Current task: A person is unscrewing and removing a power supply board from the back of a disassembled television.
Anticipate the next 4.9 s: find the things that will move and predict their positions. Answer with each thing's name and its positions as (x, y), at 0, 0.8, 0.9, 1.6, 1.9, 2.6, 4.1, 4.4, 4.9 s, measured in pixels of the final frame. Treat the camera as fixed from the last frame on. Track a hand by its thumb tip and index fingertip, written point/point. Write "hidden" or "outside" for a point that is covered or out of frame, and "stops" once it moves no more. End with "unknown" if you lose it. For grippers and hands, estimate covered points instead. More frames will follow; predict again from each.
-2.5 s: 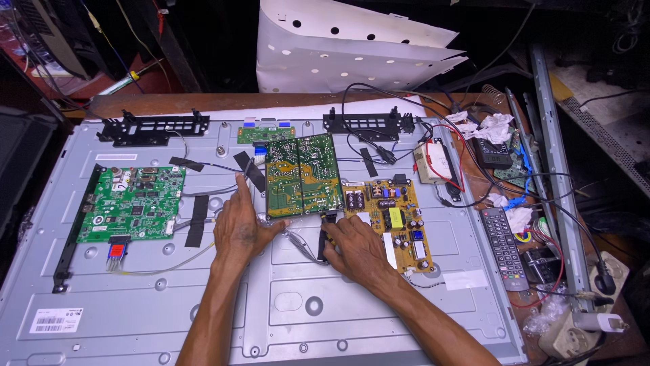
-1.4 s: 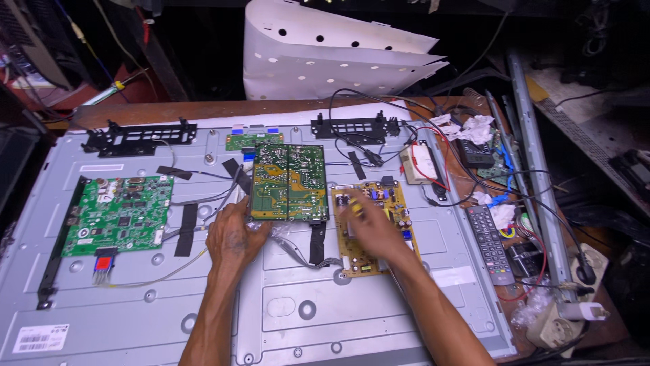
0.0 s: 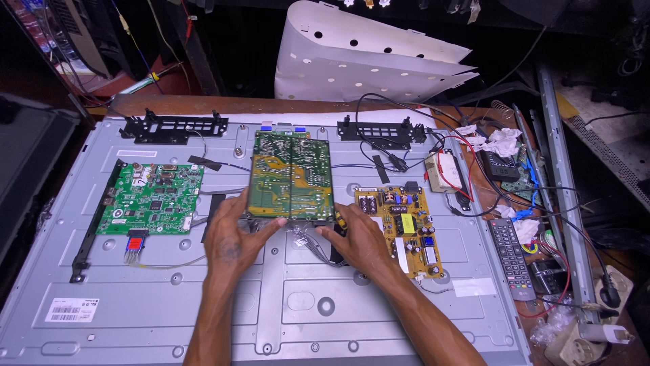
green and orange circuit board: (291, 176) (257, 199) stops
yellow-handled screwdriver: (340, 221) (364, 204) (367, 201) (399, 192) (408, 199) (470, 202) (378, 149) (374, 153) (375, 141)
left hand: (285, 225)/(247, 190) (247, 246)/(205, 217) (249, 234)/(206, 204) (368, 242)/(370, 232) (362, 273)/(362, 253) (366, 273)/(363, 257) (353, 193)/(364, 180) stops
right hand: (321, 229)/(335, 206) (344, 201)/(334, 191) (385, 187)/(369, 173) (411, 179)/(390, 178) (420, 188)/(400, 187) (493, 190)/(473, 185) (387, 132)/(373, 140) (385, 137)/(371, 144) (386, 131)/(372, 132)

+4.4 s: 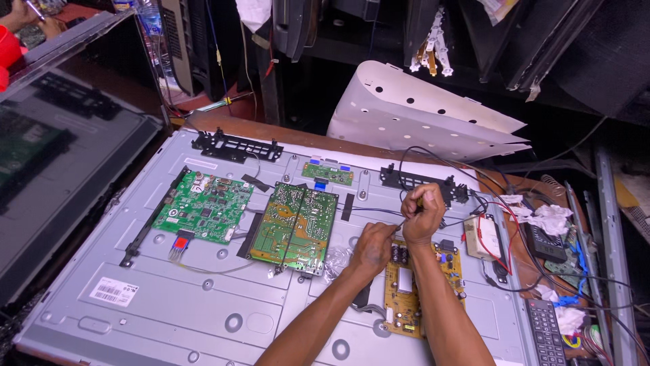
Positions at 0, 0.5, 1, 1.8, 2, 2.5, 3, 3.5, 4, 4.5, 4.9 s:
yellow-handled screwdriver: (417, 204) (420, 194) (413, 193) (418, 219) (450, 220) (542, 223) (522, 219) (519, 220) (506, 219) (506, 211) (509, 217)
left hand: (388, 236)/(398, 230) (390, 236)/(397, 228) (390, 237)/(396, 227) (392, 237)/(395, 231) (397, 233)/(400, 224) (439, 239)/(446, 232) (455, 247)/(467, 247) (455, 244)/(465, 246) (459, 245)/(463, 249) (460, 249)/(460, 249) (460, 252)/(455, 249)
right hand: (430, 191)/(416, 196) (433, 187)/(419, 185) (432, 186)/(403, 199) (449, 210)/(406, 225) (482, 225)/(432, 221) (575, 229)/(538, 216) (548, 220)/(518, 213) (543, 222)/(515, 215) (529, 220)/(491, 216) (517, 213)/(492, 212) (530, 217)/(487, 228)

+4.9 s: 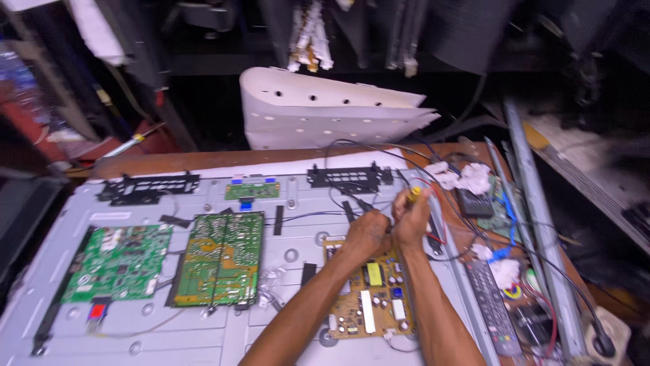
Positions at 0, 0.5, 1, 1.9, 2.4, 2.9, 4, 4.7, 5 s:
yellow-handled screwdriver: (413, 195) (405, 199) (404, 199) (404, 202) (401, 200) (410, 203) (413, 206) (397, 201) (398, 201)
left hand: (389, 237)/(385, 235) (388, 238)/(381, 238) (387, 238)/(379, 238) (387, 239)/(381, 236) (387, 238)/(381, 236) (386, 239)/(380, 235) (347, 216)/(355, 221) (360, 234)/(372, 233) (360, 234)/(372, 233)
right hand: (430, 191)/(398, 210) (424, 193)/(392, 206) (423, 191)/(392, 209) (424, 191)/(392, 210) (427, 195)/(393, 194) (434, 193)/(397, 203) (444, 201)/(401, 210) (422, 191)/(388, 207) (423, 191)/(388, 207)

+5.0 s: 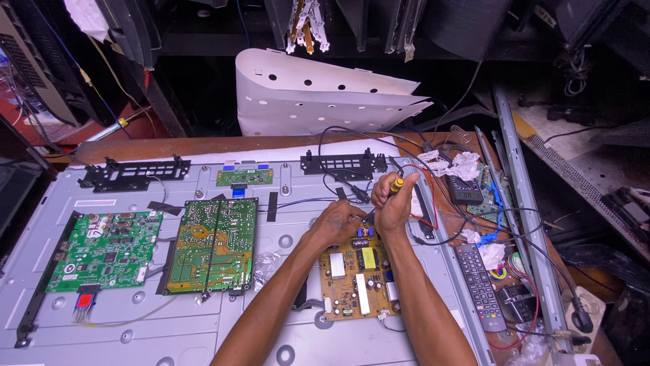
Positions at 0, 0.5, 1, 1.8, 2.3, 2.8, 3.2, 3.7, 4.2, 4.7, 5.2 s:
yellow-handled screwdriver: (395, 186) (382, 180) (387, 181) (384, 183) (391, 175) (401, 186) (410, 183) (400, 181) (394, 182) (393, 185) (385, 187)
left hand: (356, 220)/(367, 219) (355, 219)/(364, 219) (365, 220)/(368, 214) (375, 216)/(361, 217) (376, 215)/(366, 214) (366, 224)/(367, 221) (363, 222)/(364, 221) (301, 208)/(299, 207) (288, 216)/(289, 212) (289, 224)/(294, 221) (344, 220)/(359, 216)
right hand: (420, 176)/(386, 193) (392, 175)/(382, 176) (407, 169)/(379, 183) (411, 177)/(376, 175) (389, 177)/(392, 171) (423, 177)/(386, 191) (432, 177)/(392, 186) (421, 175)/(382, 185) (415, 176)/(376, 185) (420, 183)/(378, 192) (407, 183)/(374, 193)

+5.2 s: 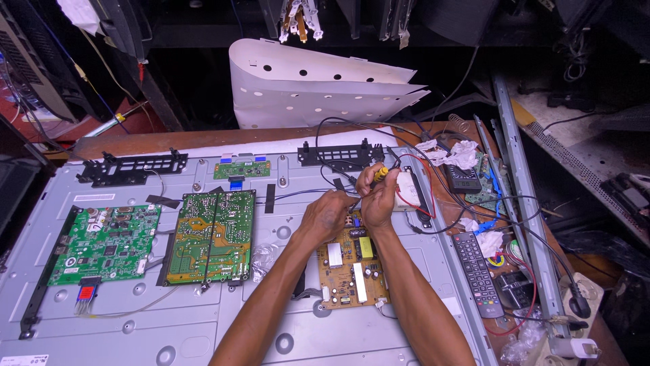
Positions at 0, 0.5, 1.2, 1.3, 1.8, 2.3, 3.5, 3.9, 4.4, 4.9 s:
yellow-handled screwdriver: (380, 175) (380, 174) (361, 167) (360, 166) (364, 167) (363, 167) (427, 189) (392, 198) (408, 221) (449, 249)
left hand: (340, 208)/(355, 204) (343, 210)/(356, 206) (351, 207)/(348, 207) (351, 206)/(349, 207) (352, 205)/(354, 205) (356, 206)/(354, 206) (326, 210)/(327, 198) (288, 215)/(291, 205) (326, 251)/(329, 241) (387, 285)/(396, 273)
right hand: (401, 170)/(369, 181) (399, 170)/(370, 179) (376, 155)/(352, 178) (381, 157)/(351, 177) (386, 158)/(356, 156) (388, 160)/(355, 159) (451, 186)/(411, 188) (410, 194)/(382, 194) (423, 217)/(401, 215) (463, 248)/(446, 235)

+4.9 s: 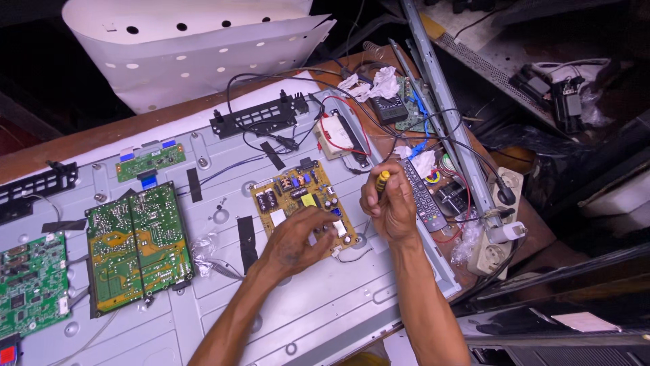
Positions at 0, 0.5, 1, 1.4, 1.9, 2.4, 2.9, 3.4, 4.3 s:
yellow-handled screwdriver: (382, 182) (317, 195) (300, 199) (307, 190) (297, 189) (297, 191) (294, 189) (296, 191) (266, 231)
left hand: (333, 235)/(338, 221) (270, 280)/(264, 260) (277, 275)/(270, 260) (272, 272)/(270, 261) (275, 272)/(268, 263) (268, 269)/(267, 262) (271, 274)/(267, 261) stops
right hand: (393, 176)/(376, 169) (330, 190)/(308, 185) (311, 193)/(288, 191) (320, 182)/(297, 181) (307, 181)/(285, 180) (307, 183)/(285, 181) (304, 183)/(283, 181) (307, 184)/(285, 184) (259, 233)/(250, 225)

